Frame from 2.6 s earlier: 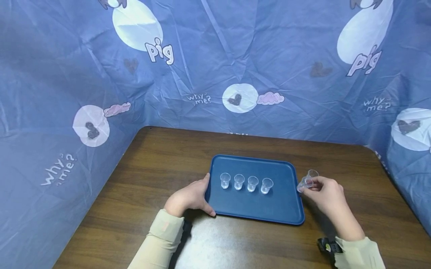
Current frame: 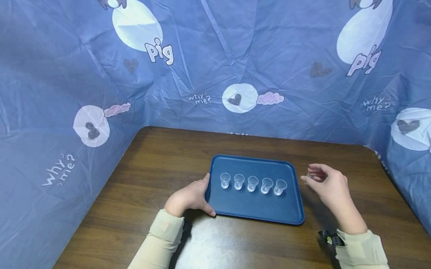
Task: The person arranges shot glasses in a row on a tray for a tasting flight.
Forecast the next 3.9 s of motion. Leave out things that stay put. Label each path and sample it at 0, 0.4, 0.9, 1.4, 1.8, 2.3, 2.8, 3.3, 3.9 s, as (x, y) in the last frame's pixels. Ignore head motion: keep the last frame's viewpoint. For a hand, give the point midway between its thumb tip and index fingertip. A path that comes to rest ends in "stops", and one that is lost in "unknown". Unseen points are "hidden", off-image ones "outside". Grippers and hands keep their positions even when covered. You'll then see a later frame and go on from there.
clear shot glass: (311, 177) (311, 177) (311, 177) (310, 177) (310, 177) (306, 177) (296, 184) (292, 188) hidden
right hand: (299, 170) (306, 169) (307, 173) (304, 176) (303, 176) (299, 177) (289, 184) (287, 188) unknown

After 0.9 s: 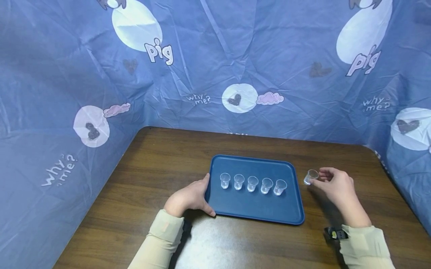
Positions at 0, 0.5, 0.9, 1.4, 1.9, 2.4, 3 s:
clear shot glass: (310, 177) (310, 177) (310, 177) (306, 177) (296, 184) (292, 188) hidden
right hand: (307, 173) (304, 176) (303, 177) (299, 177) (289, 184) (287, 188) unknown

